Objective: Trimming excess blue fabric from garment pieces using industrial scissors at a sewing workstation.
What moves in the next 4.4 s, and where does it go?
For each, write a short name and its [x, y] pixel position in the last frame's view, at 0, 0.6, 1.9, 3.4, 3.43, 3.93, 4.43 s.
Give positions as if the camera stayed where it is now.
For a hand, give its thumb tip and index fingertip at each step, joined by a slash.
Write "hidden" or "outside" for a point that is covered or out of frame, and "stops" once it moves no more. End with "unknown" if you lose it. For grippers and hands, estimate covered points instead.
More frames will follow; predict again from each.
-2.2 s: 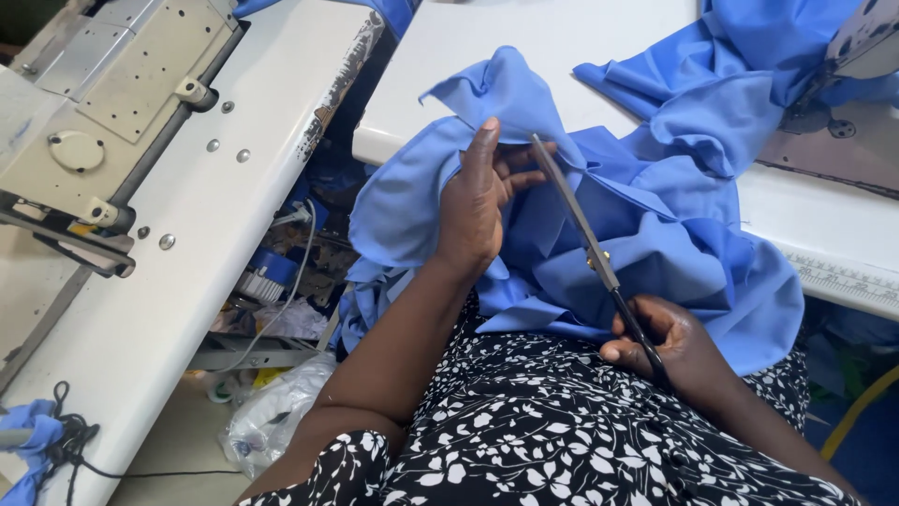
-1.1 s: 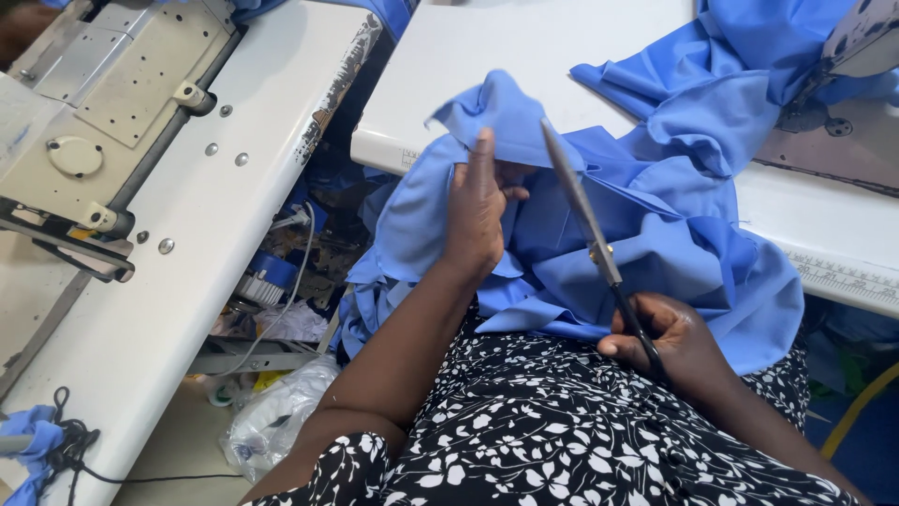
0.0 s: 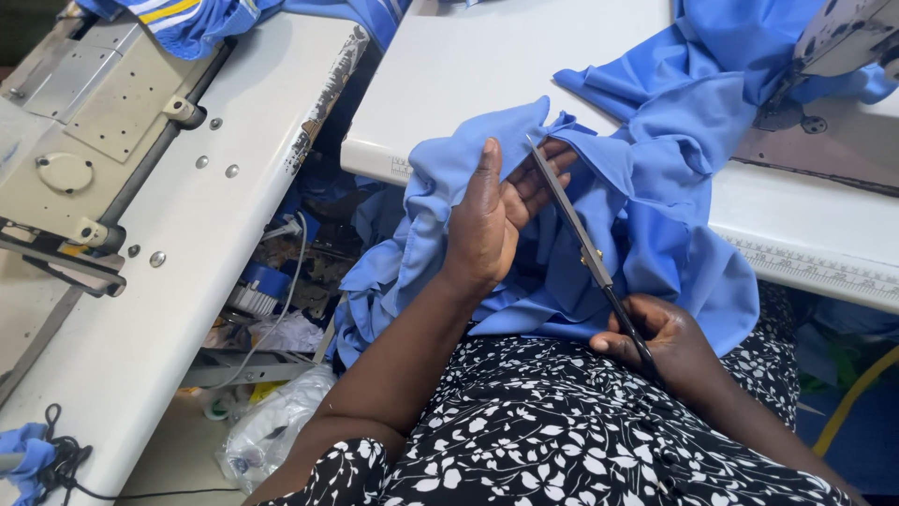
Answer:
large black-handled scissors: [593, 259] [602, 258] [573, 271] [585, 262] stops
chain of blue garment pieces: [569, 218] [562, 228] [540, 205] [553, 215] [554, 214] [563, 212] [567, 212]
left hand: [487, 140]/[549, 135] [566, 158]/[563, 194] [418, 119]/[499, 118] [519, 168]/[513, 194] [516, 171]/[510, 200] [466, 127]/[540, 131] [475, 142]/[503, 132]
right hand: [590, 343]/[605, 333] [596, 354]/[608, 333] [586, 364]/[597, 341] [593, 361]/[602, 336] [593, 361]/[601, 336] [584, 354]/[596, 336] [582, 341]/[600, 338]

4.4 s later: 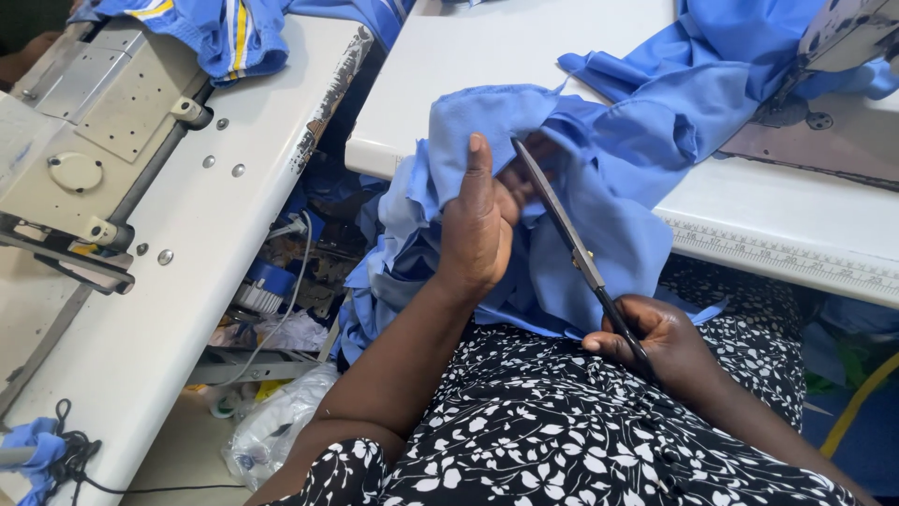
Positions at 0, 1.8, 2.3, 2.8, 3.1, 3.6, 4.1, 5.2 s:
large black-handled scissors: [584, 263] [456, 225] [514, 251] [557, 271] [578, 280] [546, 273] [547, 274] [575, 260]
chain of blue garment pieces: [569, 211] [416, 305] [571, 202] [593, 221] [578, 212] [551, 215] [554, 217] [582, 199]
left hand: [476, 141]/[505, 131] [74, 191]/[89, 201] [246, 165]/[291, 203] [415, 149]/[428, 164] [382, 156]/[465, 133] [356, 176]/[469, 130] [375, 171]/[468, 145] [403, 158]/[478, 131]
right hand: [585, 340]/[603, 337] [503, 314]/[502, 290] unknown

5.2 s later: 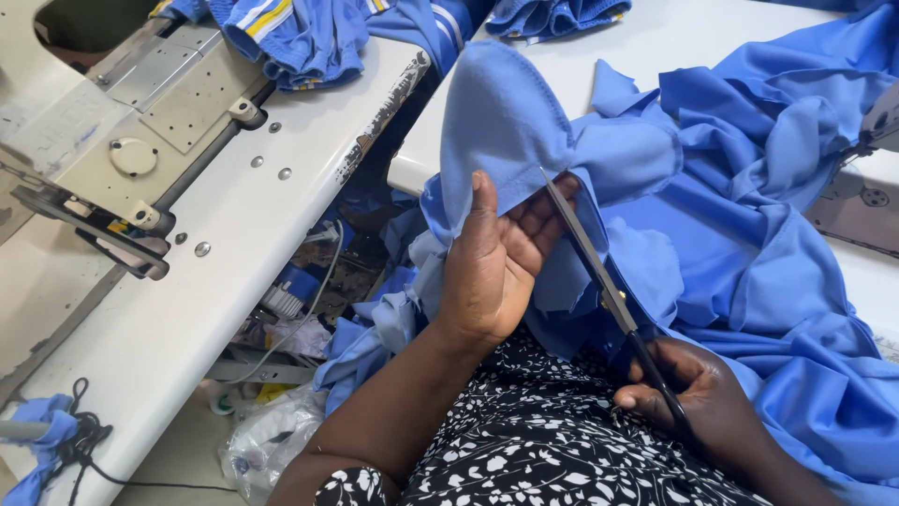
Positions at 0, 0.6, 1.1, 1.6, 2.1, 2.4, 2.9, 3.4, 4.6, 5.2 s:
large black-handled scissors: [614, 298] [691, 270] [817, 218] [864, 268] [654, 325] [637, 323] [633, 322] [667, 314] [641, 321] [644, 318]
chain of blue garment pieces: [646, 239] [640, 240] [663, 273] [691, 273] [693, 271] [676, 264] [673, 271] [685, 285] [685, 252] [689, 258]
left hand: [473, 177]/[544, 160] [461, 177]/[526, 155] [542, 210]/[549, 209] [597, 192]/[590, 208] [584, 181]/[588, 199] [555, 180]/[595, 178] [553, 185]/[597, 185] [635, 244]/[600, 269] [560, 168]/[613, 173] [566, 180]/[619, 179]
right hand: [616, 398]/[637, 383] [638, 341]/[672, 283] [742, 307]/[768, 290] [801, 322]/[838, 319] [651, 434]/[663, 404] [640, 417]/[664, 411] [627, 405]/[659, 411] [651, 410]/[665, 392] [636, 410]/[653, 403] [633, 401]/[659, 402]

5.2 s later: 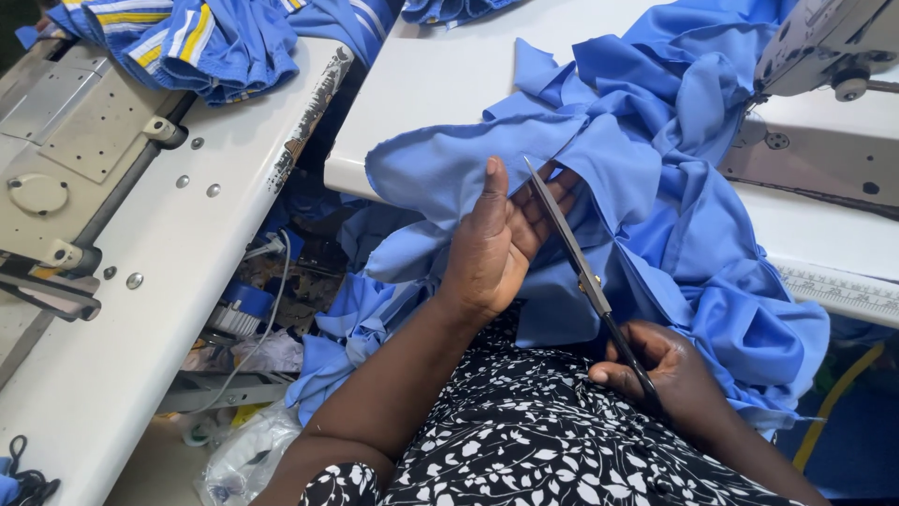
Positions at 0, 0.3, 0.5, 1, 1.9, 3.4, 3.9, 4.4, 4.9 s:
large black-handled scissors: [591, 287] [590, 288] [617, 271] [616, 274] [586, 295] [606, 283] [597, 282] [611, 270] [627, 261]
chain of blue garment pieces: [618, 225] [621, 228] [592, 233] [595, 241] [602, 230] [601, 226] [596, 223] [577, 226] [582, 236]
left hand: [490, 163]/[546, 155] [488, 161]/[537, 159] [506, 179]/[508, 183] [534, 175]/[526, 195] [487, 151]/[516, 161] [472, 129]/[519, 135] [460, 150]/[540, 145] [475, 168]/[501, 184] [530, 199]/[530, 213]
right hand: [590, 368]/[614, 366] [588, 367]/[614, 371] [604, 354]/[622, 353] [604, 359]/[617, 343] [594, 381]/[614, 370] [598, 380]/[613, 357] [590, 372]/[607, 356] [593, 347]/[611, 347] [605, 330]/[622, 338]

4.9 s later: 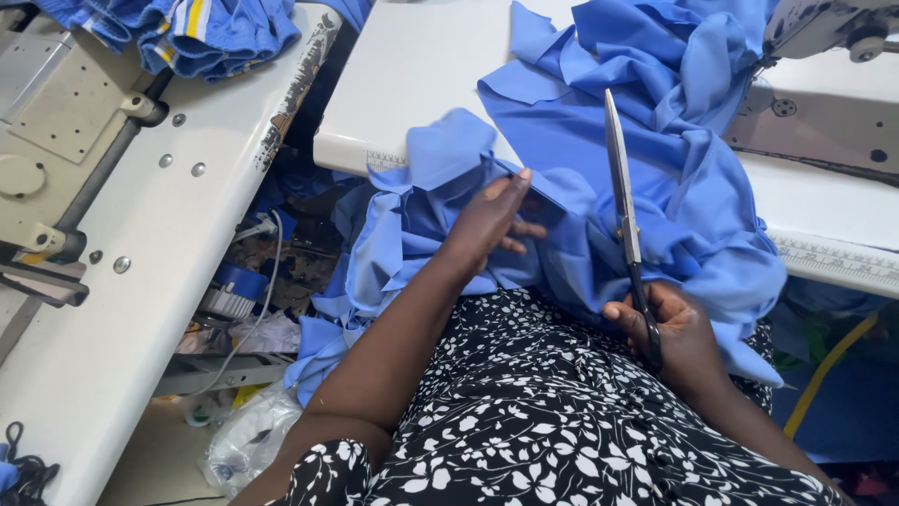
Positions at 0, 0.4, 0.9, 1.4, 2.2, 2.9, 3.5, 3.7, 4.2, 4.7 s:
large black-handled scissors: [629, 236] [630, 240] [625, 259] [587, 268] [612, 259] [590, 255] [591, 257] [591, 255] [602, 255] [670, 246]
chain of blue garment pieces: [583, 211] [575, 212] [579, 198] [582, 198] [571, 207] [588, 188] [588, 190] [590, 190] [570, 193] [587, 201]
left hand: [529, 172]/[528, 187] [480, 144]/[481, 158] [486, 123]/[487, 130] [478, 132]/[532, 120] [532, 182]/[514, 180] [471, 122]/[529, 107] [468, 135]/[537, 125] [475, 138]/[545, 131] [517, 164]/[511, 153] [553, 184]/[560, 173]
right hand: [606, 306]/[623, 314] [608, 310]/[624, 318] [605, 353]/[621, 321] [588, 354]/[605, 336] [597, 351]/[614, 328] [591, 345]/[603, 328] [588, 340]/[601, 328] [586, 338]/[602, 328] [591, 326]/[612, 325] [630, 315]/[647, 324]

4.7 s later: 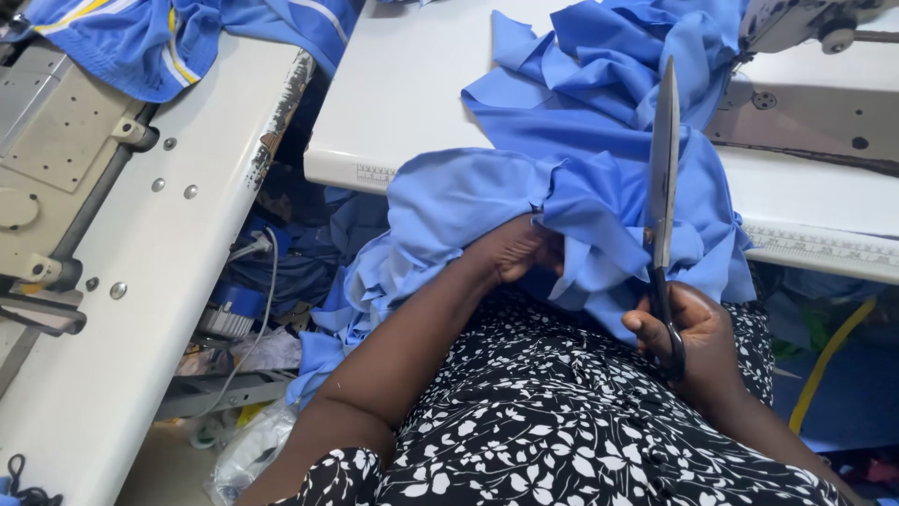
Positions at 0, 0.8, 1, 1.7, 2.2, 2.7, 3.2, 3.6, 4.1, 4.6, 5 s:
large black-handled scissors: [659, 245] [624, 252] [617, 260] [569, 275] [576, 267] [570, 269] [573, 267] [596, 255] [587, 261] [589, 259] [595, 254]
chain of blue garment pieces: [576, 204] [569, 197] [571, 197] [569, 196] [573, 196] [571, 198] [573, 199] [559, 199] [574, 191] [582, 190] [560, 192]
left hand: [542, 188]/[548, 178] [474, 147]/[481, 156] [491, 153]/[502, 166] [428, 126]/[506, 120] [428, 138]/[517, 119] [423, 140]/[509, 113] [438, 150]/[522, 120] [511, 165]/[507, 153] [490, 120]/[521, 124] [486, 139]/[532, 131] [489, 139]/[509, 159]
right hand: [623, 316]/[641, 324] [602, 343]/[618, 323] [597, 351]/[614, 326] [582, 358]/[601, 337] [582, 352]/[599, 336] [582, 353]/[599, 340] [579, 346]/[596, 336] [589, 349]/[602, 330] [590, 351]/[601, 331] [582, 339]/[600, 328] [585, 330]/[604, 323]

